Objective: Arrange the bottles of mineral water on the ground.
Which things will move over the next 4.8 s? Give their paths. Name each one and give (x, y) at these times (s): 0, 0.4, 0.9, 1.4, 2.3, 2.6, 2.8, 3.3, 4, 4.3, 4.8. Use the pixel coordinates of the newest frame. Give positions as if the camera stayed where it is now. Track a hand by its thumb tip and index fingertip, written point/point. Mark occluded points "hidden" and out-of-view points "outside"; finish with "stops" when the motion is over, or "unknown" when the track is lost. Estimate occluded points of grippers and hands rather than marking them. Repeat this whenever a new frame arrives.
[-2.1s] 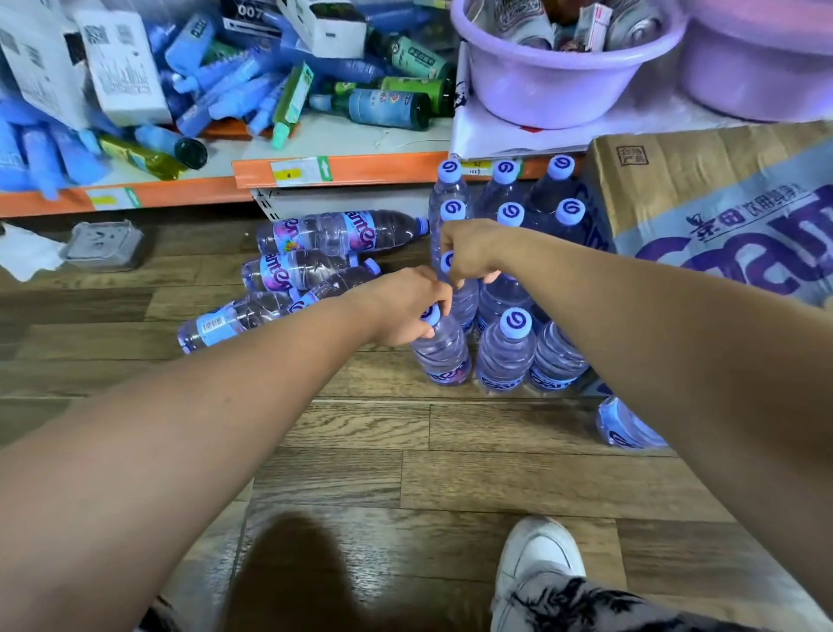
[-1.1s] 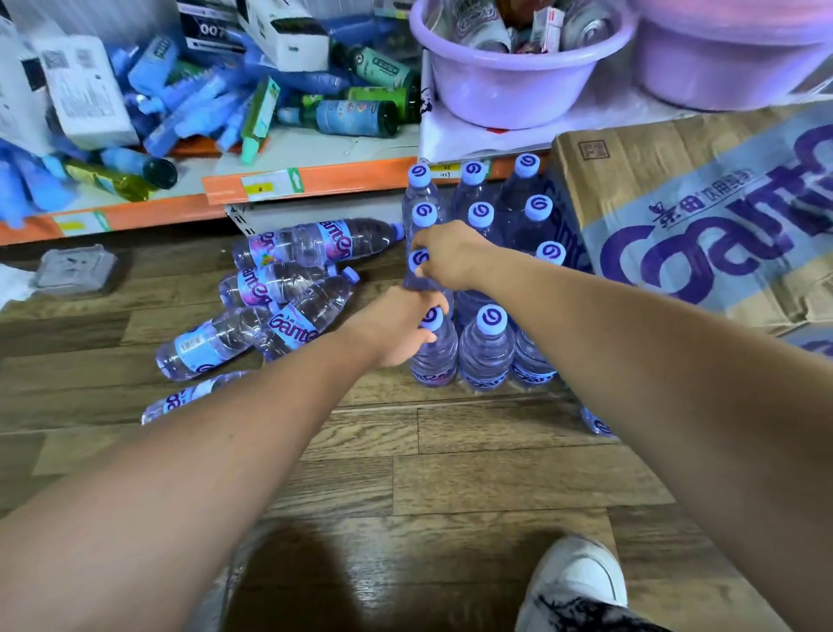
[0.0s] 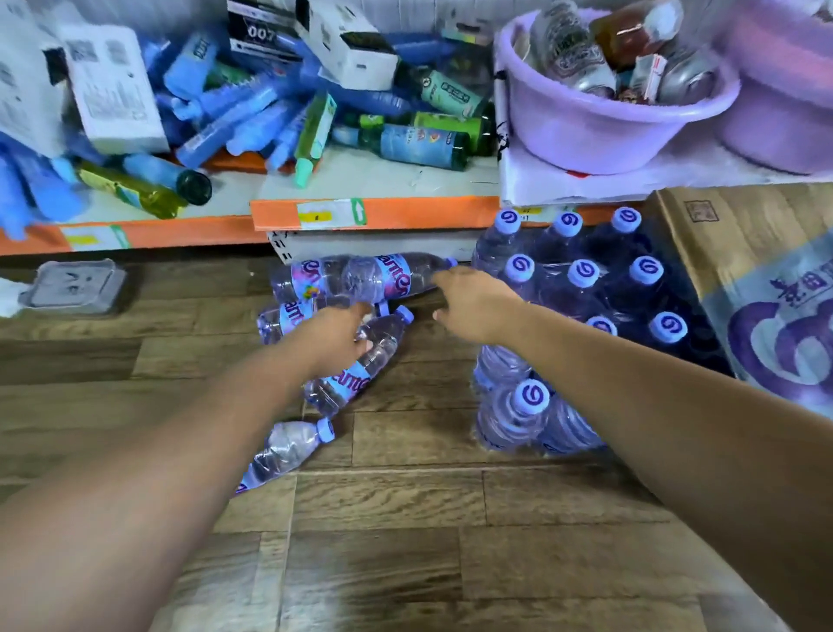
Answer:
clear water bottle with blue cap: (358, 365) (371, 337) (355, 358) (369, 365) (422, 336) (445, 335) (446, 328) (459, 323) (461, 324) (462, 322) (459, 301)
clear water bottle with blue cap: (394, 276) (397, 277) (409, 282) (375, 278) (446, 282) (461, 281) (464, 279) (457, 262) (455, 259) (451, 254) (448, 243)
left hand: (368, 337)/(367, 302) (406, 344)/(396, 309) (411, 351)/(406, 311) (405, 355)/(399, 346) (436, 327)/(428, 295) (454, 321)/(444, 294) (459, 312)/(449, 283) (478, 302)/(463, 271) (478, 306)/(466, 259) (474, 301)/(459, 261) (472, 280)/(462, 240)
right hand: (437, 310)/(434, 282) (435, 302)/(429, 268) (436, 286)/(422, 248) (364, 290)/(381, 265) (456, 258)/(434, 262) (468, 252)/(447, 264) (469, 249)/(448, 263) (469, 243)/(440, 237) (472, 239)/(439, 225) (470, 237)/(442, 225) (462, 217)/(444, 216)

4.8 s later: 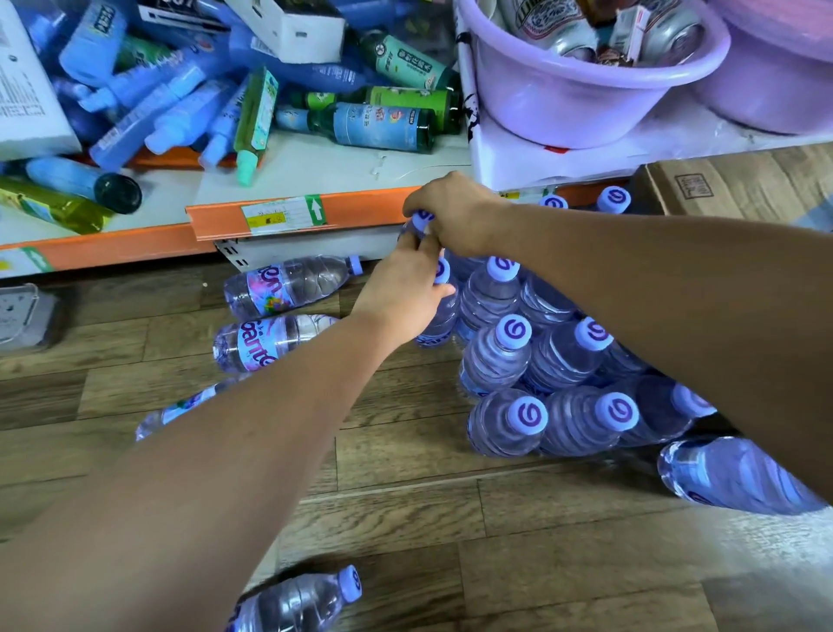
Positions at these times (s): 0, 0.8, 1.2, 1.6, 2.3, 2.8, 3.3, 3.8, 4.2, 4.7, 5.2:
clear water bottle with blue cap: (439, 310) (422, 297) stops
clear water bottle with blue cap: (273, 343) (273, 343) (285, 341) (294, 345) (238, 330) (288, 385) (441, 449) (448, 440) (443, 431) stops
clear water bottle with blue cap: (290, 285) (290, 285) (284, 285) (292, 293) (274, 275) (363, 359) (441, 360) (447, 356) (440, 354) (431, 361) (431, 361)
clear water bottle with blue cap: (193, 405) (193, 405) (193, 405) (193, 405) (193, 405) (193, 405) (193, 405) (193, 405) (193, 405) (193, 405) (231, 563)
clear water bottle with blue cap: (286, 607) (286, 607) (286, 607) (286, 607) (286, 607) (286, 607) (286, 607) (286, 607) (286, 607) (286, 607) outside
left hand: (451, 282)/(436, 237) (339, 335)/(331, 291) (334, 342)/(343, 306) (334, 313)/(349, 300) (253, 366)/(272, 333) (288, 351)/(270, 321) (450, 413)/(420, 397) (477, 414)/(437, 383) (452, 454)/(429, 364) (343, 518)/(332, 474) (326, 525)/(332, 507)
right hand: (434, 212)/(413, 210) (343, 254)/(339, 245) (348, 286)/(346, 263) (344, 297)/(345, 291) (278, 238)/(270, 226) (348, 322)/(341, 314) (436, 347)/(411, 329) (430, 347)/(417, 345) (411, 347)/(408, 326) (327, 476)/(334, 453) (349, 585)/(350, 567)

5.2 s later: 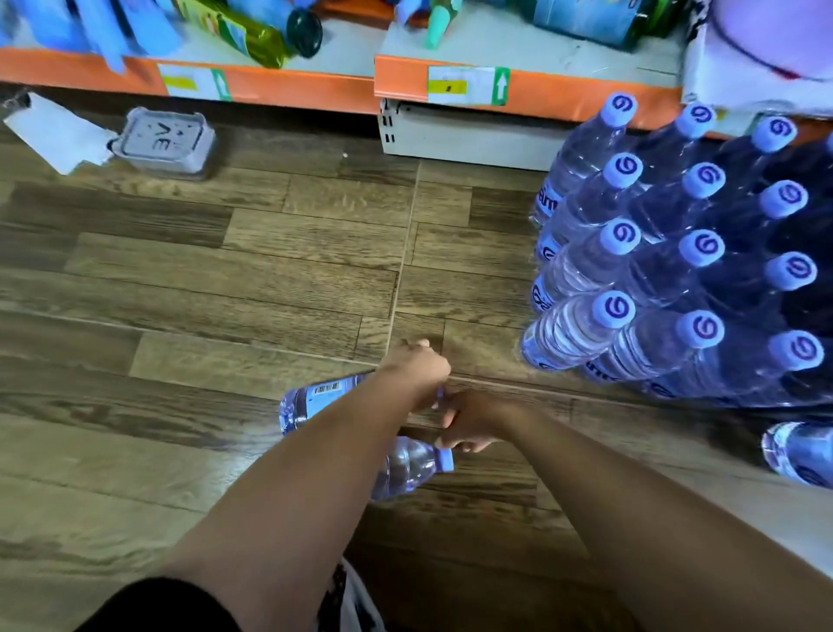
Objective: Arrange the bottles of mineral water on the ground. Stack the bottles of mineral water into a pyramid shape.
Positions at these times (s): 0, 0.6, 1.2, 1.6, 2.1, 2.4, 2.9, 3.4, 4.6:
clear water bottle with blue cap: (345, 397) (371, 388) (407, 268) (463, 219) (527, 201) (530, 207) (536, 206) (576, 215) (576, 215)
clear water bottle with blue cap: (401, 469) (367, 457) (470, 267) (524, 178) (536, 144) (544, 142) (532, 126) stops
clear water bottle with blue cap: (735, 365) (735, 365) (735, 365) (735, 365) (735, 365) (735, 365) (735, 365) (735, 365) (742, 386)
clear water bottle with blue cap: (825, 382) (825, 382) (825, 382) (825, 382) (825, 382) (825, 382) (825, 382) (825, 382) (831, 403)
left hand: (430, 393)/(433, 382) (407, 362)/(399, 351) (418, 238)/(418, 222) (477, 185)/(474, 169) (539, 166)/(533, 153) (540, 177)/(546, 165) (558, 170)/(578, 133) (624, 191)/(613, 112) (790, 369)/(792, 335)
right hand: (442, 446)/(444, 434) (420, 418)/(417, 412) (478, 228)/(455, 234) (542, 133)/(514, 120) (539, 117)/(519, 108) (553, 114)/(530, 112) (537, 123)/(522, 86) (663, 129)/(686, 63) outside/(831, 338)

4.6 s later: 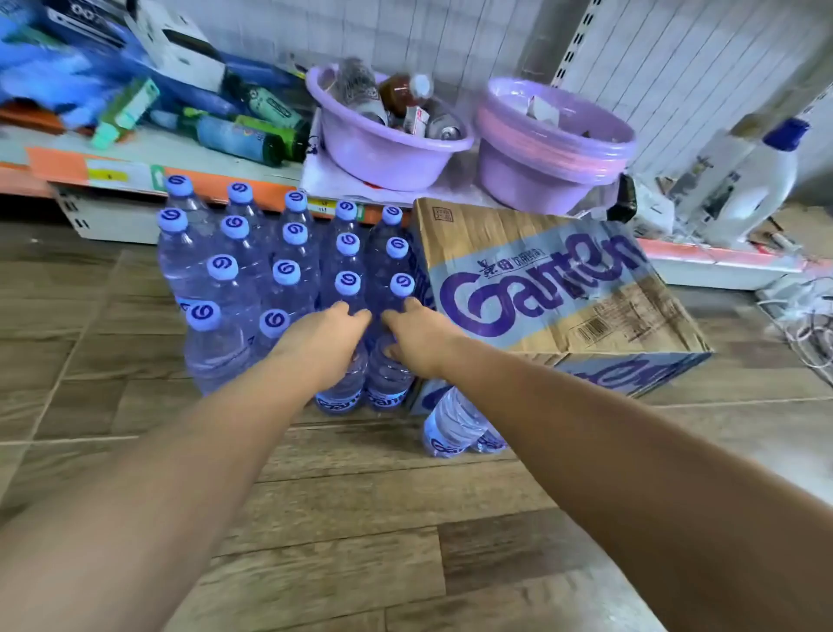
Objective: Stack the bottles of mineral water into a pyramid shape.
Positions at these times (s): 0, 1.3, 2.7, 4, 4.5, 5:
clear water bottle with blue cap: (269, 335) (269, 335) (269, 335) (297, 406) (463, 530) (683, 510)
clear water bottle with blue cap: (217, 349) (217, 349) (217, 349) (220, 389) (356, 514) (547, 474)
clear water bottle with blue cap: (342, 371) (623, 330) (534, 408) hidden (537, 413) (537, 413)
clear water bottle with blue cap: (389, 367) (758, 360) (624, 420) hidden (632, 403) (632, 403)
left hand: (353, 346)/(354, 324) (751, 268)/(724, 260) (601, 388)/(581, 355) (229, 391)/(201, 354) (400, 514)/(392, 478) (645, 491)/(632, 471)
right hand: (390, 345)/(391, 327) (764, 283)/(754, 280) (612, 371)/(615, 350) (283, 383)/(274, 368) (460, 503)/(441, 482) (684, 483)/(660, 455)

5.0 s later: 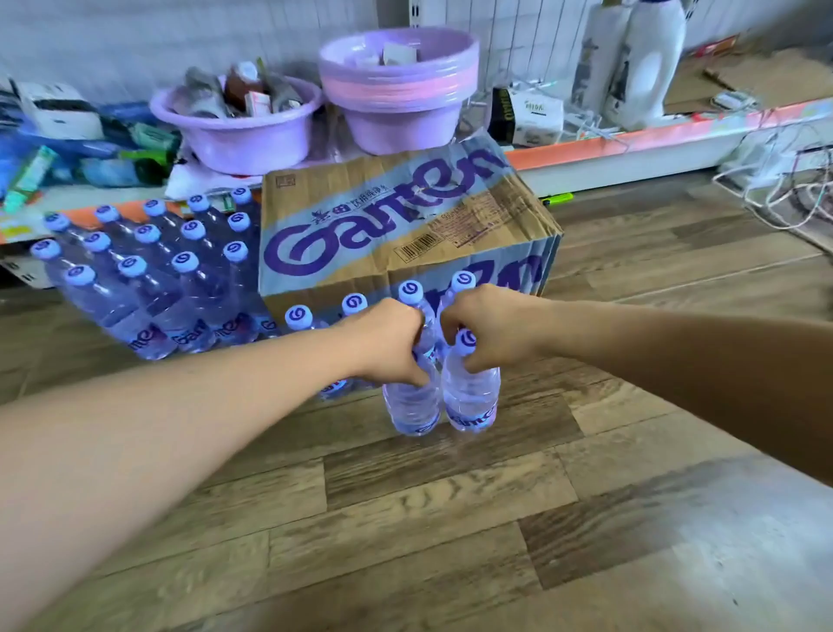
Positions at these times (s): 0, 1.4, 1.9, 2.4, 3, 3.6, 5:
clear water bottle with blue cap: (470, 384) (563, 297) (559, 298) (533, 304) stops
clear water bottle with blue cap: (413, 391) (492, 324) (490, 319) (499, 338) stops
clear water bottle with blue cap: (211, 297) (211, 297) (211, 297) (211, 297) (211, 297) (188, 325) (319, 400)
clear water bottle with blue cap: (247, 287) (247, 287) (247, 287) (247, 287) (247, 287) (238, 306) (368, 391)
left hand: (423, 373)/(400, 355) (512, 288)/(514, 270) (515, 283)/(507, 255) (387, 272)/(390, 231) (195, 284)/(186, 241) (169, 318)/(162, 295) (310, 373)/(316, 358)
right hand: (462, 358)/(449, 339) (552, 275)/(550, 259) (552, 278)/(547, 258) (469, 240)/(471, 207) (238, 264)/(241, 225) (217, 282)/(224, 265) (358, 365)/(358, 353)

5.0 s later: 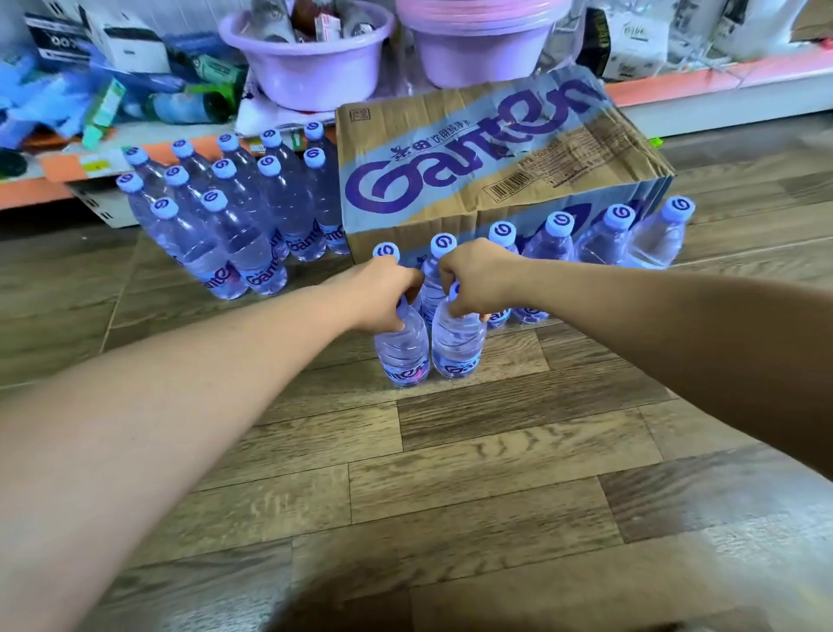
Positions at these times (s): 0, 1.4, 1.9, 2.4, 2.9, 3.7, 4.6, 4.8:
clear water bottle with blue cap: (243, 244) (243, 244) (231, 253) (237, 230) (374, 72) (611, 252) (570, 303) (559, 301)
clear water bottle with blue cap: (199, 250) (199, 250) (195, 262) (194, 248) (291, 108) (535, 271) (513, 316) (504, 312)
left hand: (400, 313)/(404, 299) (162, 242)/(144, 192) (180, 241)/(172, 223) (184, 199)/(177, 198) outside (553, 224)/(551, 208) (533, 298)/(514, 264) (472, 245)/(452, 225)
right hand: (450, 306)/(453, 293) (215, 224)/(207, 182) (228, 226)/(217, 210) (204, 176)/(205, 169) outside (586, 186)/(585, 177) (538, 250)/(551, 238) (462, 201)/(467, 183)

